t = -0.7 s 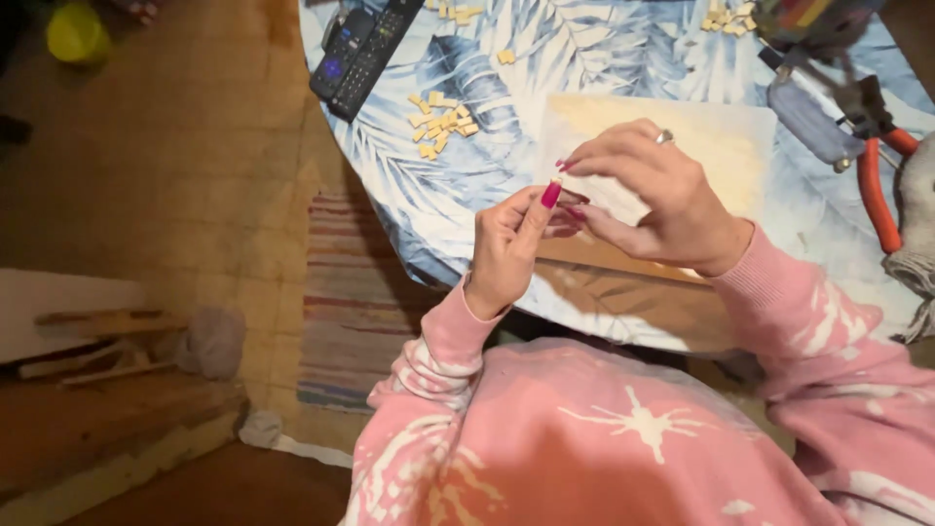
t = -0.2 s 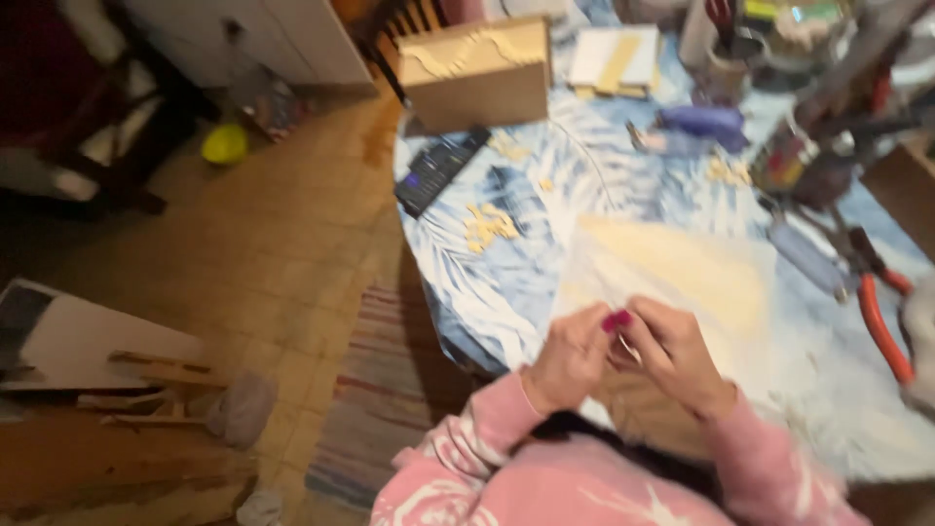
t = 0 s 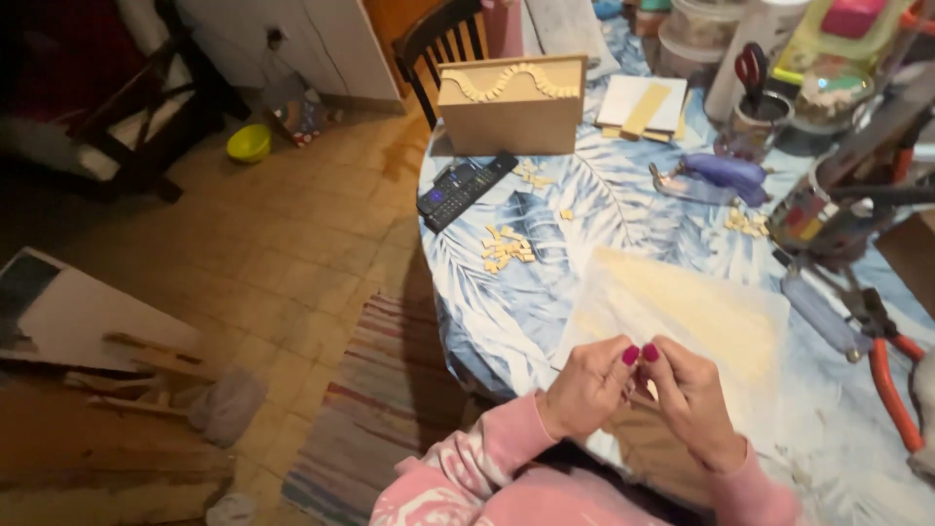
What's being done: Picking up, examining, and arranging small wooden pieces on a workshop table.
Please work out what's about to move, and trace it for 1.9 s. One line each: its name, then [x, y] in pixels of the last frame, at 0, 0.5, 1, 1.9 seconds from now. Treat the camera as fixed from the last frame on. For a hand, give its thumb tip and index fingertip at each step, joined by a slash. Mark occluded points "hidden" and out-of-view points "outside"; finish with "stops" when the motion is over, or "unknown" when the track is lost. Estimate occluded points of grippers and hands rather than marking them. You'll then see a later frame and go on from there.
small wooden piece: [640, 351] [641, 347] [636, 351] [663, 339]
left hand: [636, 350]/[633, 369] [632, 350]/[633, 376] [627, 349]/[631, 370] [630, 372]/[650, 329]

